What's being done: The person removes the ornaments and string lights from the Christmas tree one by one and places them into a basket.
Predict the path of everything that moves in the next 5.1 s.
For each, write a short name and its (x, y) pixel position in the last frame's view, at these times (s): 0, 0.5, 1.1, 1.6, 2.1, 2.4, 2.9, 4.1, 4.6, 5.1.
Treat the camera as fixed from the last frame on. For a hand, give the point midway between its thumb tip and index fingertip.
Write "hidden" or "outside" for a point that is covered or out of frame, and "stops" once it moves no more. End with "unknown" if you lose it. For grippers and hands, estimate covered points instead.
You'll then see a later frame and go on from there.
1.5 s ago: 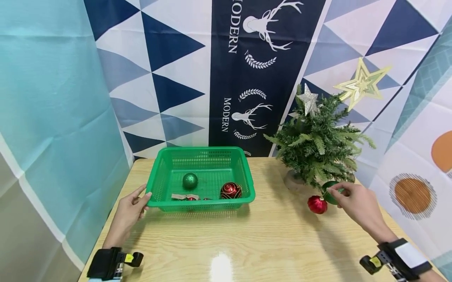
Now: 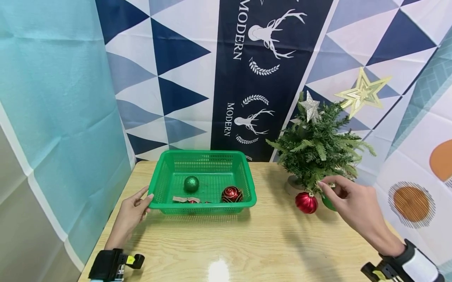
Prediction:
ribbed red ball ornament: (306, 202) (297, 198) (284, 195) (278, 194) (271, 193) (268, 192) (264, 193) (257, 194) (251, 192) (244, 194)
right hand: (327, 186) (317, 181) (303, 176) (295, 176) (288, 175) (284, 174) (279, 175) (271, 176) (264, 174) (256, 176)

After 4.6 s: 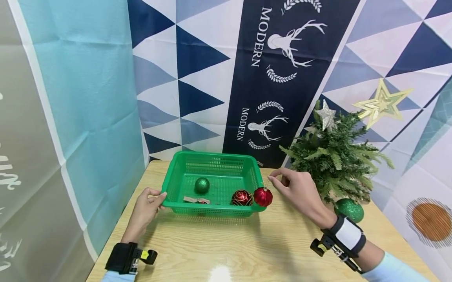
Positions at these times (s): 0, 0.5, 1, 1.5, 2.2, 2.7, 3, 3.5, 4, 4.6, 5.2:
ribbed red ball ornament: (263, 197) (256, 198) (250, 198) (240, 197) (228, 200) stops
silver glitter star: (326, 116) (326, 116) (326, 116) (326, 116) (326, 116) (326, 116) (326, 116) (326, 113) (324, 113) (324, 109) (316, 112)
right hand: (278, 179) (270, 181) (263, 181) (254, 185) (248, 198) (292, 201) (338, 183) (334, 131) (337, 130) (348, 125) (338, 128)

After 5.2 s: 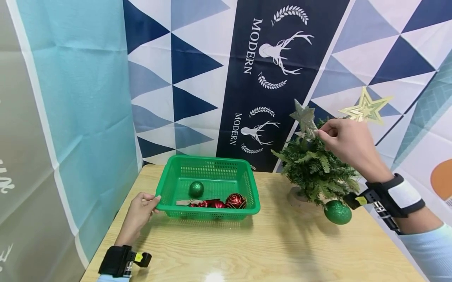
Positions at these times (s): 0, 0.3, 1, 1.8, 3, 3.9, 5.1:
silver glitter star: (304, 118) (298, 123) (291, 128) (281, 136) (275, 145) (268, 155) (252, 169)
right hand: (325, 133) (320, 138) (314, 141) (307, 146) (299, 151) (293, 160) (275, 172)

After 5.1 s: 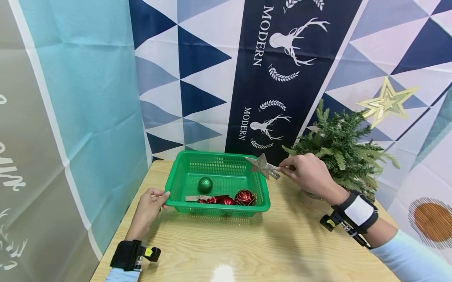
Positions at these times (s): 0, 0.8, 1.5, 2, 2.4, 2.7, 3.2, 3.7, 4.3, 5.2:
silver glitter star: (261, 166) (252, 178) (246, 191) (242, 201) hidden hidden hidden hidden hidden hidden
large gold star topper: (387, 102) (387, 102) (387, 102) (387, 102) (387, 102) (387, 102) (387, 102) (387, 102) (392, 108) (425, 93)
right hand: (287, 170) (275, 180) unknown

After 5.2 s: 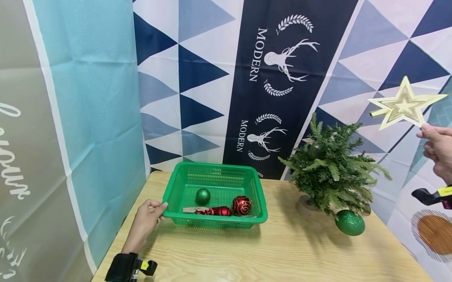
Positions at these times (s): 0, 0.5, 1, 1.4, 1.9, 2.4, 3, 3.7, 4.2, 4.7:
large gold star topper: (405, 105) (379, 111) (346, 119) (333, 124) (318, 127) (306, 128) (296, 131) (286, 137) (280, 141) (278, 143)
right hand: (428, 128) (410, 129) (379, 135) (366, 138) (350, 140) (339, 139) (329, 141) (319, 146) (314, 148) (312, 150)

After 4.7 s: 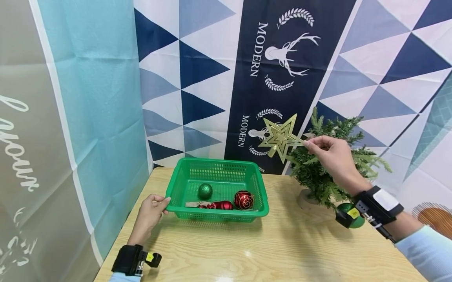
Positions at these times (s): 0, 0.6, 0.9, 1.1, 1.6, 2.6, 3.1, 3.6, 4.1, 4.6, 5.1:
large gold star topper: (279, 138) (275, 141) (274, 144) (273, 145) (266, 151) (253, 164) (243, 175) (234, 189) (226, 197) (208, 196) (208, 196)
right hand: (313, 145) (309, 148) (307, 151) (305, 152) (298, 158) (283, 169) (271, 178) (260, 189) (250, 194) (255, 193) (351, 220)

